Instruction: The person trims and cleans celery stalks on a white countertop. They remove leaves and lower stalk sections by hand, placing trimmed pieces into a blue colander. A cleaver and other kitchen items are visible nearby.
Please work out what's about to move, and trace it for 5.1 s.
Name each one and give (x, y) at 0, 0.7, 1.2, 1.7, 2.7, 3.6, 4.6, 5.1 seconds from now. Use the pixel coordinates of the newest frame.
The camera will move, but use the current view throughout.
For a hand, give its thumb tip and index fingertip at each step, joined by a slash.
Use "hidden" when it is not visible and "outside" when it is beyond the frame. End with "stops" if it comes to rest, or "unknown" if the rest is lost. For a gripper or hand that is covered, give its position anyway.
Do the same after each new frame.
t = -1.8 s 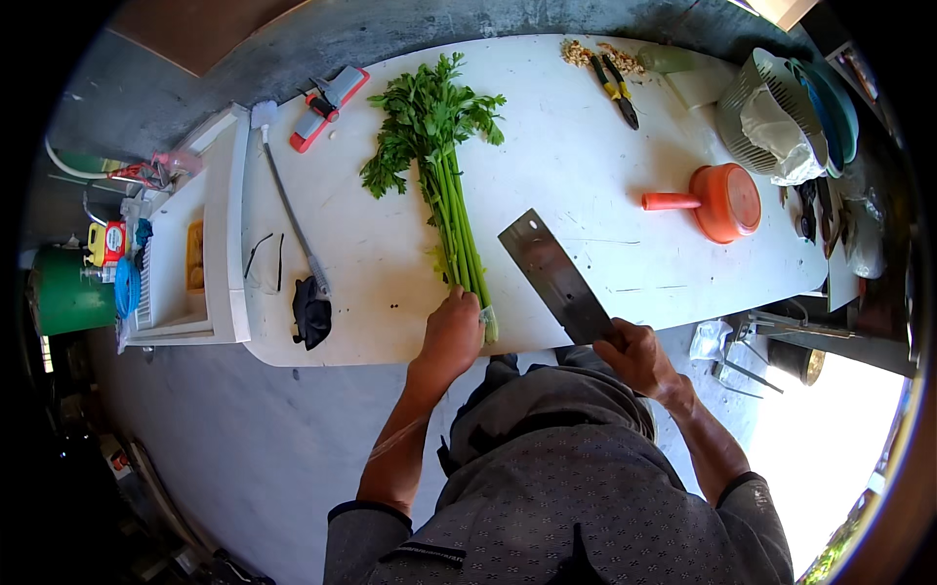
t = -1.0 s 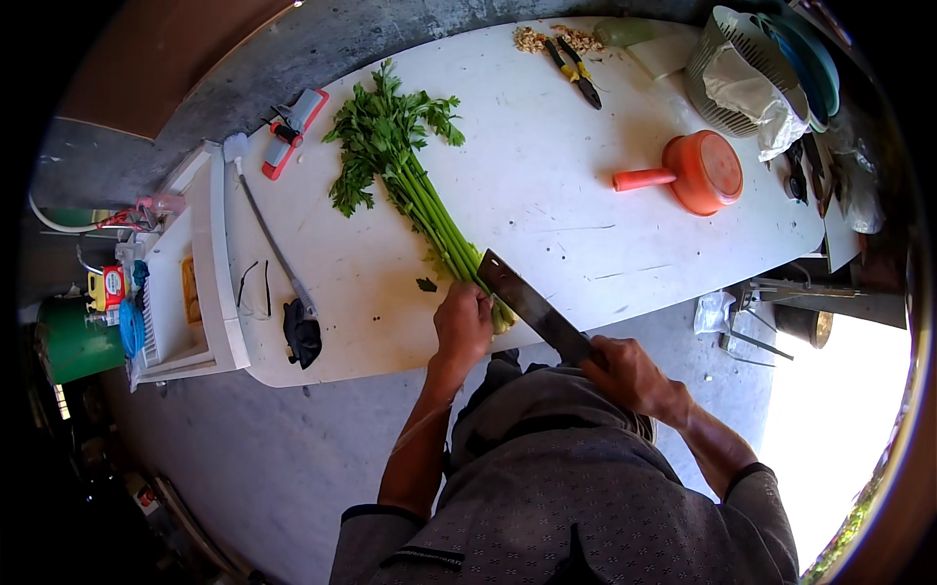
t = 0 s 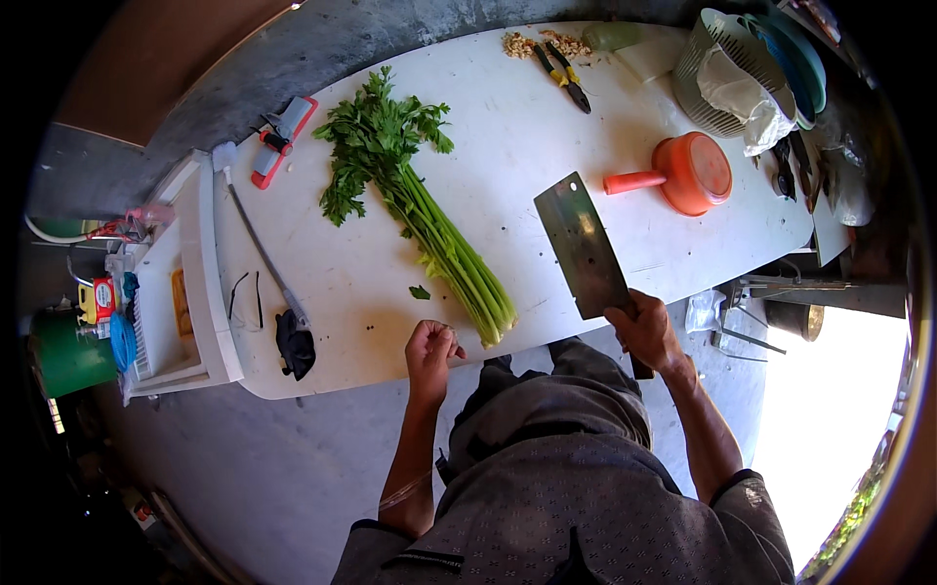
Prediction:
metal cleaver: (584, 254) (590, 214) (580, 212) stops
left hand: (449, 330)/(448, 337) (407, 422)/(407, 421) (427, 432)/(430, 430) (304, 386)/(310, 377) (460, 318)/(446, 302) (424, 314)/(430, 300) (442, 317)/(425, 286) (428, 317)/(423, 294)
right hand: (611, 311)/(616, 316) (616, 260)/(620, 260) (577, 265)/(583, 265) (416, 462)/(402, 438) (475, 283)/(484, 249) (519, 229)/(516, 210) (460, 298)/(470, 293) (471, 275)/(470, 278)

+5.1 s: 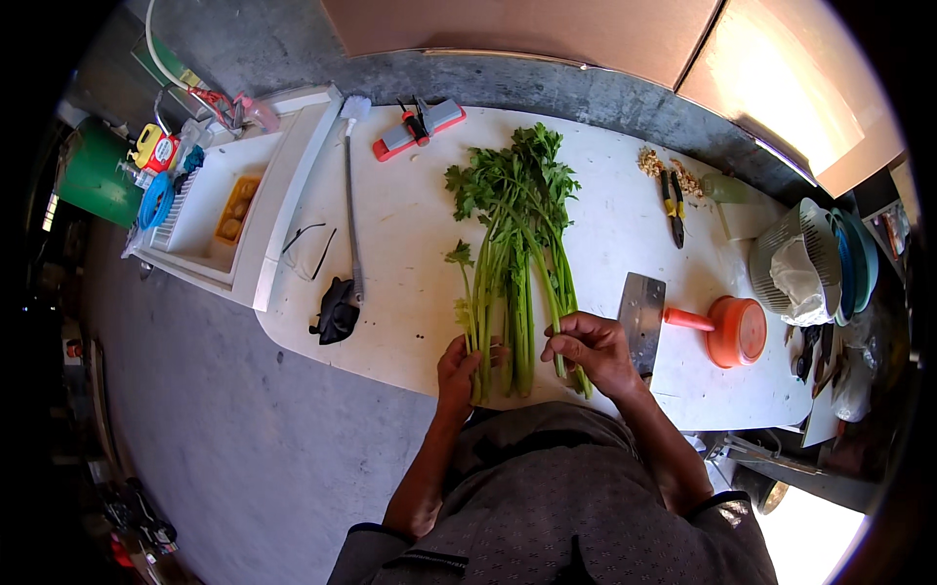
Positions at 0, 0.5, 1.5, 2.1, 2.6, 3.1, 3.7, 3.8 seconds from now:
leafy celery bunch: (517, 246) (517, 251) (524, 256) (529, 252) (531, 250) stops
thin pale celery stalk: (467, 300) (467, 300) hidden hidden (447, 291) (436, 285) stops
left hand: (479, 353)/(483, 332) (479, 351)/(481, 337) (486, 339)/(503, 324) (468, 340)/(472, 332) (486, 335)/(460, 314) (543, 350)/(525, 335) (542, 343)/(534, 323) (544, 342)/(535, 322)
right hand: (553, 338)/(547, 340) (537, 362)/(545, 360) (580, 343)/(573, 332) (591, 350)/(591, 338) (572, 354)/(573, 344) (566, 351)/(583, 340) (549, 344)/(554, 334) (550, 344)/(552, 333)

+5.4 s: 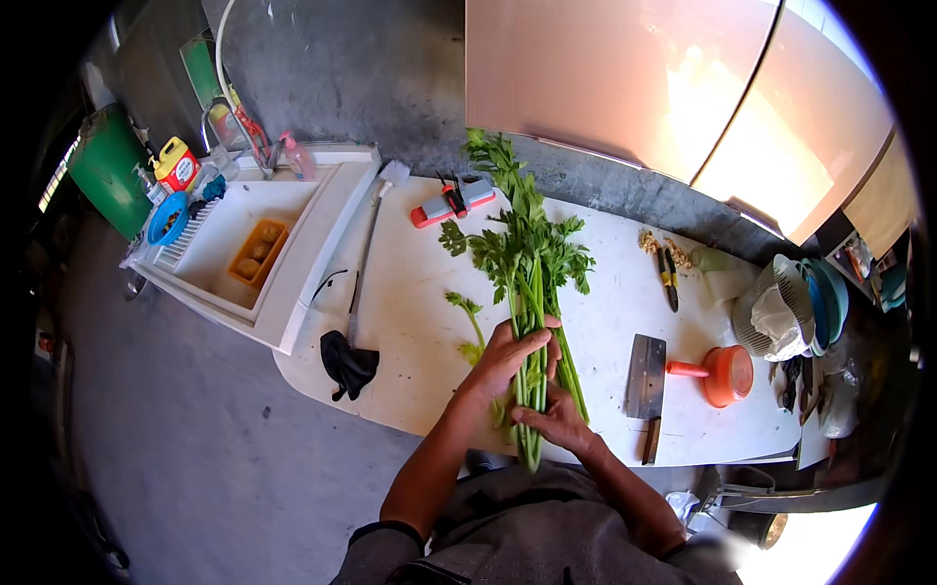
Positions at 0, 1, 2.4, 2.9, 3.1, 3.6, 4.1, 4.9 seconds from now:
leafy celery bunch: (529, 292) (546, 323) (539, 295) stops
small leafy celery sprig: hidden hidden hidden (587, 336) (579, 331) (584, 334) (592, 325) (615, 305)
left hand: (544, 332)/(557, 323) (512, 392)/(502, 384) (551, 376)/(546, 382) (547, 370)/(542, 380) (546, 371)/(541, 379) (547, 379)/(539, 383) (550, 376)/(547, 374) (595, 322)/(592, 321)
right hand: (516, 414)/(517, 400) (584, 352)/(575, 336) (565, 381)/(565, 376) (585, 356)/(584, 354) (566, 367)/(562, 367) (574, 370)/(573, 369) (629, 336)/(634, 331) (611, 334)/(613, 327)

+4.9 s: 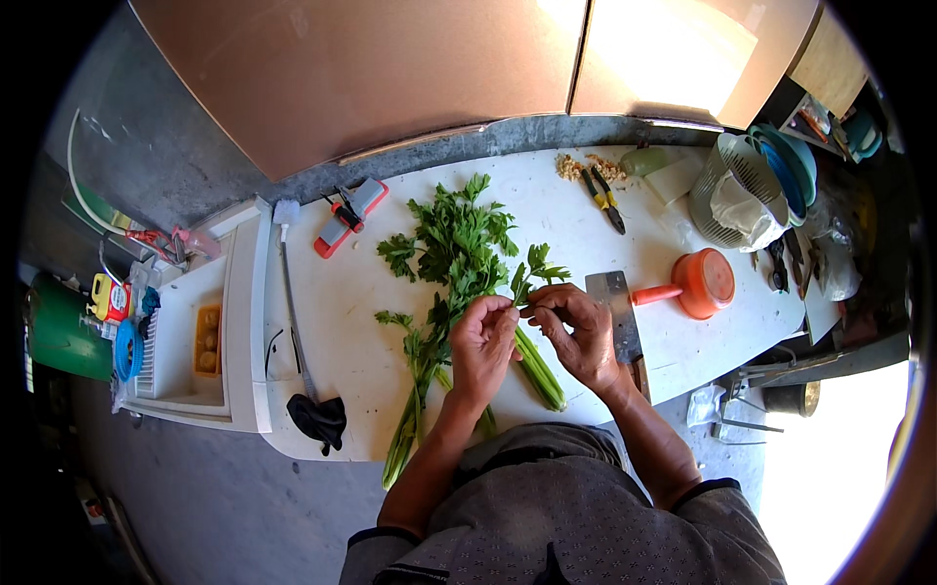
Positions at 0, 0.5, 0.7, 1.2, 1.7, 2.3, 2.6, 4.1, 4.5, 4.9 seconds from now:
small leafy celery sprig: (533, 281) (540, 281) (542, 283) (540, 281) (530, 282) (553, 293) (530, 298) (706, 346) (726, 352) (737, 383)
left hand: (516, 310)/(515, 306) (513, 318)/(515, 316) (511, 318)/(512, 317) (508, 319)/(512, 320) (496, 318)/(500, 323) (535, 330)/(533, 323) (528, 330)/(522, 337) (500, 344)/(482, 324) (471, 349)/(446, 325) (449, 368)/(417, 343)
right hand: (540, 315)/(538, 307) (531, 311)/(525, 304) (525, 319)/(521, 313) (524, 317)/(527, 314) (514, 318)/(517, 318) (553, 334)/(552, 330) (549, 335)/(547, 330) (715, 337)/(707, 341) (740, 343)/(731, 348) (752, 371)/(743, 377)

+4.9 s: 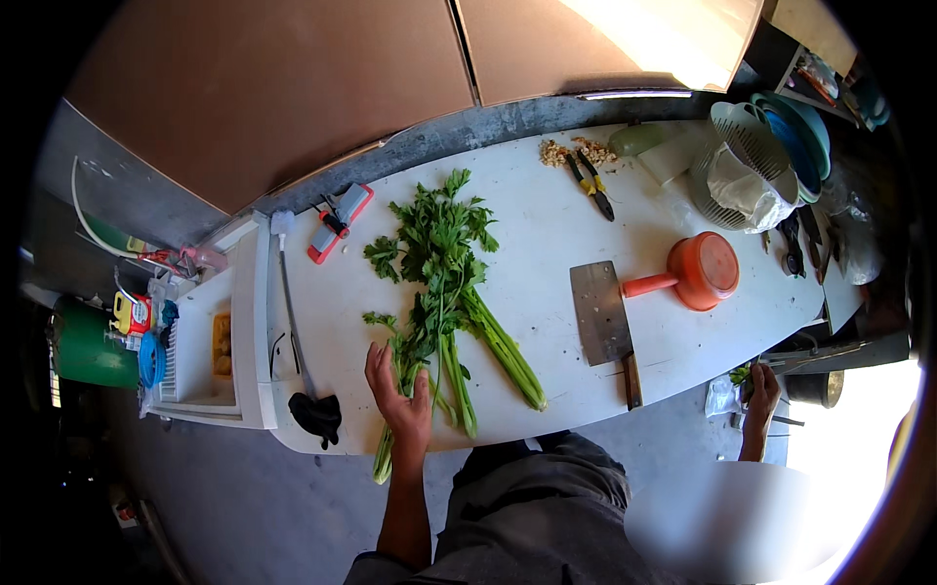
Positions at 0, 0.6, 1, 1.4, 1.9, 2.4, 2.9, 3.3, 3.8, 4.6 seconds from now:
blue plastic colander: (794, 151) (794, 151) (794, 151) (784, 145) (781, 146) (779, 144) (779, 142) (778, 133) (856, 169) (592, 251)
small leafy celery sprig: (742, 377) (794, 383) (819, 251) (798, 201) (789, 188) (790, 192) hidden hidden hidden hidden
left hand: (421, 371)/(389, 348) (468, 397)/(447, 374) (504, 411)/(464, 396) (570, 440)/(555, 433) (585, 449)/(578, 438) (593, 429)/(586, 418) (600, 433)/(588, 425) (603, 444)/(593, 436) (527, 445)/(515, 436) (432, 495)/(418, 491)
right hand: (759, 364)/(750, 370) (804, 366)/(795, 371) (823, 232)/(820, 233) (790, 180)/(788, 177) (779, 177)/(777, 176) (780, 184)/(777, 181) (786, 177)/(790, 175) (800, 150)/(803, 150) unknown

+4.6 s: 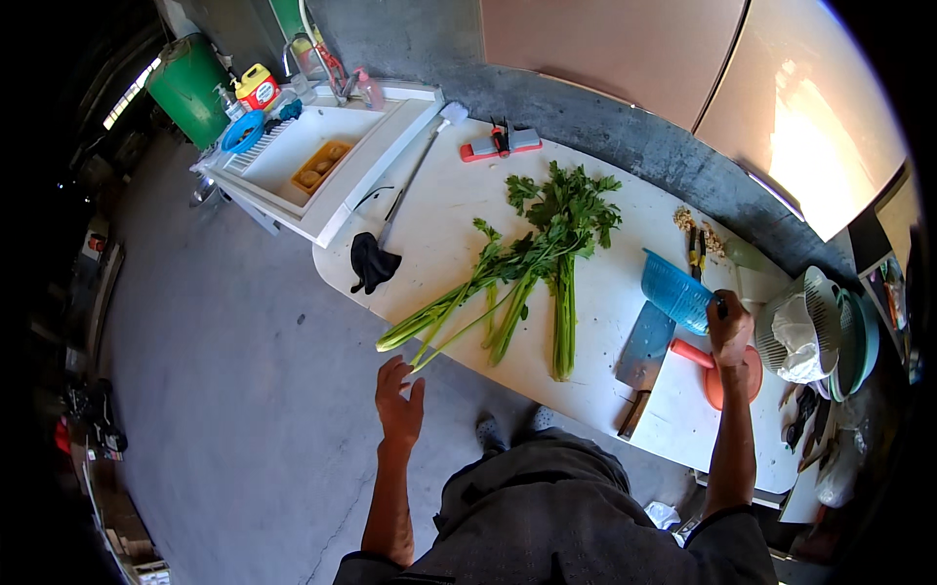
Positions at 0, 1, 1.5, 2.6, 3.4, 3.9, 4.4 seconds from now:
long leafy celery stalk: (471, 320) (471, 320) (495, 265) (544, 284) (561, 274) (563, 266) (563, 266)
left hand: (421, 382)/(414, 369) (469, 280)/(467, 271) (488, 267)/(489, 269) (541, 317)/(538, 312) (554, 301)/(547, 306) (549, 295)/(541, 301) (545, 300)/(540, 301)
right hand: (715, 305)/(718, 299) (657, 345)/(664, 328) (560, 318)/(559, 305) (556, 308)/(558, 302) (562, 309)/(564, 307) (617, 277)/(617, 266) (602, 272)/(603, 261)

